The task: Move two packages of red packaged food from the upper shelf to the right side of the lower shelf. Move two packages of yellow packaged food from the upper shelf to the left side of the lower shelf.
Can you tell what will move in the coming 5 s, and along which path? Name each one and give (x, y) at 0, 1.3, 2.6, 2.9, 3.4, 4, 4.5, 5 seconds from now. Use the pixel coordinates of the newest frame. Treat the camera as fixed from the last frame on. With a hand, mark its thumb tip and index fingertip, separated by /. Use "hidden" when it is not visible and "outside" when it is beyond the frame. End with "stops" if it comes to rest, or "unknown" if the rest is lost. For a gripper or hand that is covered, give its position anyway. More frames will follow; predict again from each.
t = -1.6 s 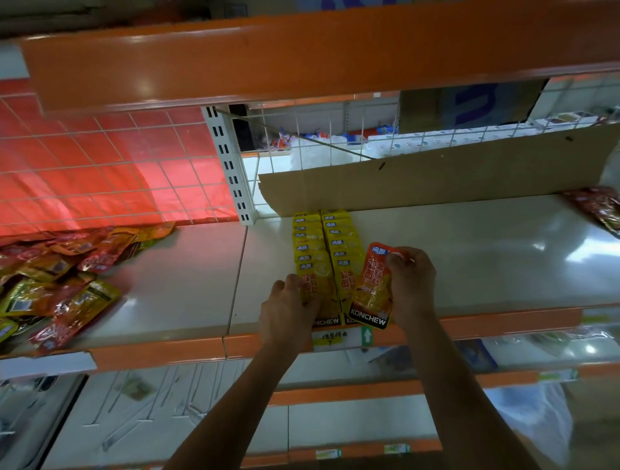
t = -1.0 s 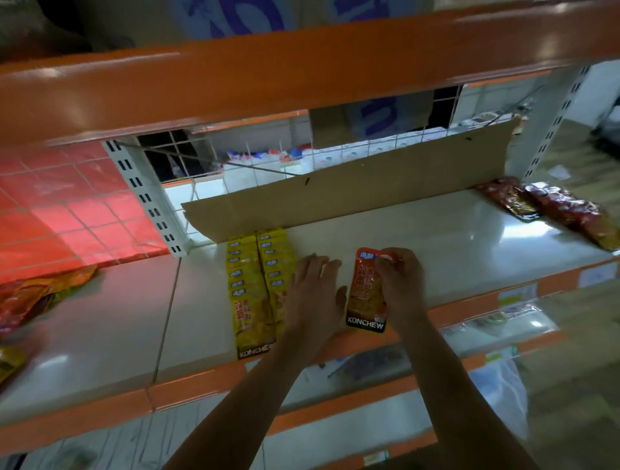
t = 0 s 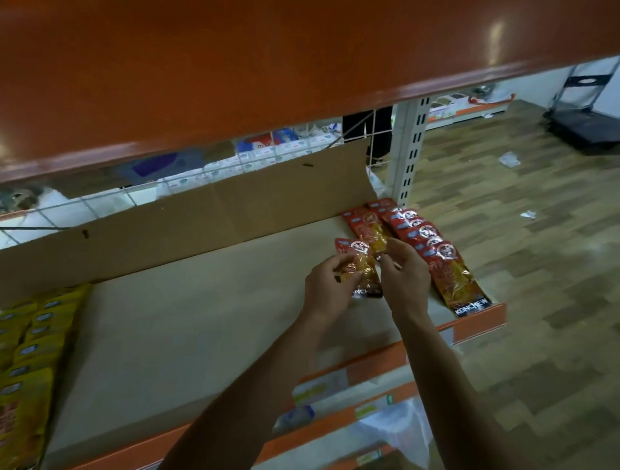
red KONCHEW snack packet: (359, 266) (375, 240) hidden hidden hidden hidden hidden hidden
left hand: (361, 271)/(356, 252) (391, 253)/(385, 236) outside outside outside outside outside outside
right hand: (384, 254)/(389, 236) (390, 242)/(385, 231) outside outside outside outside outside outside

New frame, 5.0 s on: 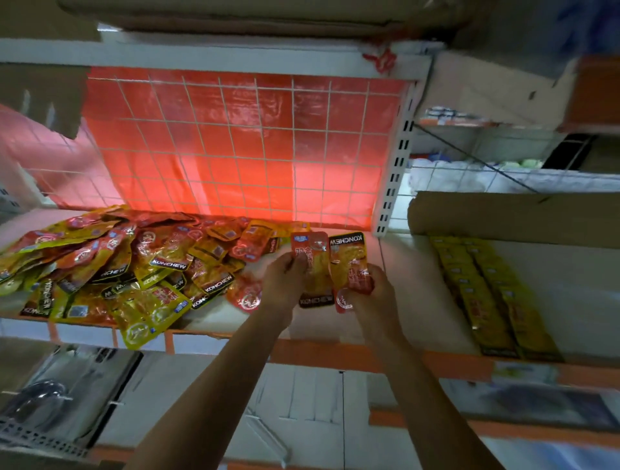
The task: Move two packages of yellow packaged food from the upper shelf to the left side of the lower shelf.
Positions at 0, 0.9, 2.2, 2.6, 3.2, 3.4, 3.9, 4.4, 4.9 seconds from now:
red KONCHEW snack packet: (312, 268) (597, 319) outside outside outside outside stops
red KONCHEW snack packet: (350, 269) outside outside outside outside outside outside outside outside
left hand: (301, 255)/(312, 266) (610, 317)/(606, 307) outside outside outside outside outside outside outside
right hand: (339, 292)/(348, 267) outside outside outside outside outside outside outside outside

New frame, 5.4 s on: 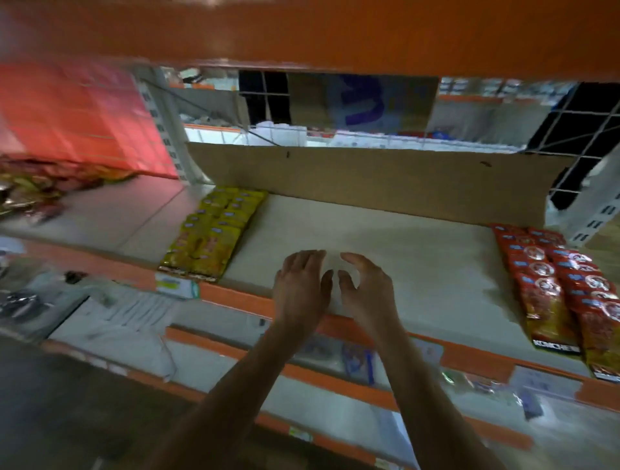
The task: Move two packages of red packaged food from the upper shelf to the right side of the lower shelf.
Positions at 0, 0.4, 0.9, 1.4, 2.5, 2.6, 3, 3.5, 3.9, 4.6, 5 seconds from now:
yellow KONCHEW snack packet: hidden hidden hidden outside outside outside (5, 193) (63, 194) (128, 213) (163, 205) (198, 201)
yellow KONCHEW snack packet: hidden hidden hidden outside outside outside (18, 185) (75, 202) (134, 226) (173, 223) (175, 206)
left hand: (327, 268)/(319, 249) (150, 274)/(145, 255) (50, 239)/(34, 223) outside outside outside (14, 199)/(15, 184) (72, 191)/(74, 185) (135, 214)/(137, 206) (158, 207)/(154, 185) (191, 205)/(201, 190)
right hand: (341, 269)/(341, 251) (172, 278)/(174, 263) (61, 236)/(69, 223) (31, 217)/(30, 207) outside/(7, 172) (7, 179)/(20, 171) (49, 171)/(57, 181) (95, 196)/(118, 191) (158, 216)/(169, 210) (196, 226)/(197, 216) (193, 210)/(202, 198)

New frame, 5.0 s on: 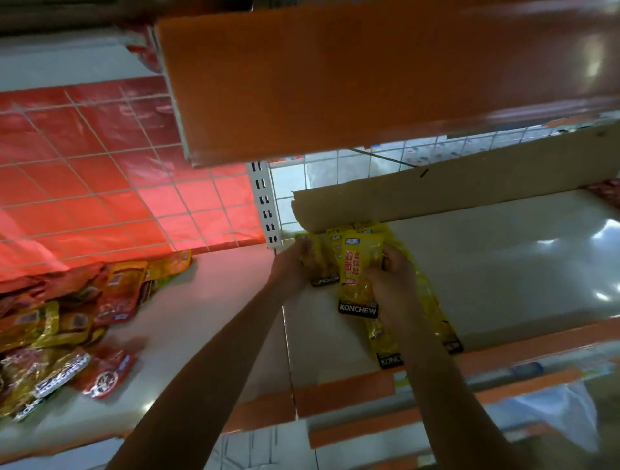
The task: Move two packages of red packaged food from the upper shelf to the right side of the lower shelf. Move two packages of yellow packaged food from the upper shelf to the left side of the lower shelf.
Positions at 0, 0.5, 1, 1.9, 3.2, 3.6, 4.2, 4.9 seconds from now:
yellow KONCHEW snack packet: (319, 260) (319, 253) (326, 272) hidden hidden hidden hidden hidden
yellow KONCHEW snack packet: (359, 275) (362, 251) (316, 242) (323, 260) (319, 265) stops
red KONCHEW snack packet: (44, 371) (44, 371) (44, 371) (44, 371) (44, 371) (40, 361) (191, 300) (300, 267)
red KONCHEW snack packet: (103, 373) (103, 373) (103, 373) (103, 373) (103, 373) (111, 356) (228, 278) (338, 251)
left hand: (319, 268)/(312, 246) (318, 257)/(316, 239) (315, 255)/(303, 224) (329, 267)/(315, 249) (70, 356)/(22, 370) (82, 357)/(5, 352) (191, 309)/(182, 306) (300, 279)/(293, 259)
right hand: (369, 272)/(363, 253) (368, 244)/(361, 230) (333, 233)/(334, 213) (342, 244)/(340, 224) (87, 376)/(105, 346) (107, 367)/(127, 332) (223, 282)/(231, 274) (342, 263)/(349, 221)

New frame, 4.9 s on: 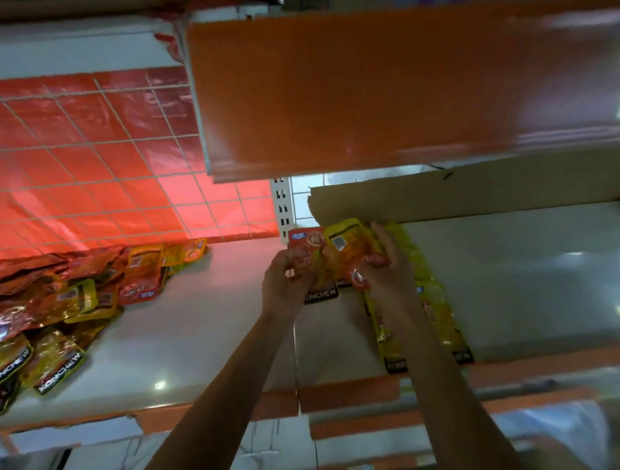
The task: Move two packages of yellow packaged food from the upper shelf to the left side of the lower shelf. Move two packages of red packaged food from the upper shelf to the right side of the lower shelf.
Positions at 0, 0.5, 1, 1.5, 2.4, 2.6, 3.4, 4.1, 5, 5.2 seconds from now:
red KONCHEW snack packet: (313, 265) (458, 279) outside outside outside stops
red KONCHEW snack packet: (353, 252) (512, 288) outside outside outside outside outside outside stops
left hand: (312, 276)/(306, 256) (456, 286)/(460, 269) outside outside outside outside outside outside/(619, 208) (577, 284)/(543, 256) (508, 332)/(471, 302)
right hand: (356, 264)/(366, 222) (500, 310)/(514, 275) outside outside outside outside outside outside (584, 284)/(561, 253) (515, 334)/(490, 301)

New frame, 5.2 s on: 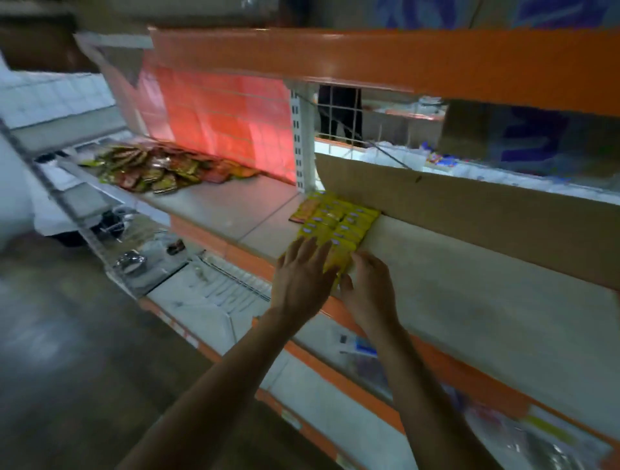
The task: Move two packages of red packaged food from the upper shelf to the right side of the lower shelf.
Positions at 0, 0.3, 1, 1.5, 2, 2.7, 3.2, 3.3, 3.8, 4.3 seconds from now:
red KONCHEW snack packet: hidden hidden (120, 170) (120, 170) (118, 172) (151, 148) (225, 171) (245, 184) (370, 269) (529, 317)
red KONCHEW snack packet: hidden hidden (155, 166) (155, 166) (158, 168) (186, 154) (249, 182) (265, 195) (411, 305) (593, 370)
left hand: (335, 265)/(327, 236) (248, 245)/(239, 223) (166, 192)/(151, 181) (138, 176)/(131, 171) (126, 182)/(130, 167) (170, 162)/(169, 168) (239, 182)/(244, 181) (257, 192)/(264, 190) (379, 274)/(380, 271) (529, 315)/(526, 309)
right hand: (344, 274)/(351, 252) (259, 253)/(268, 233) (179, 197)/(187, 183) (169, 173)/(175, 157) (172, 172)/(175, 161) (201, 154)/(199, 159) (266, 184)/(264, 188) (282, 195)/(282, 200) (434, 306)/(444, 307) (616, 378)/outside

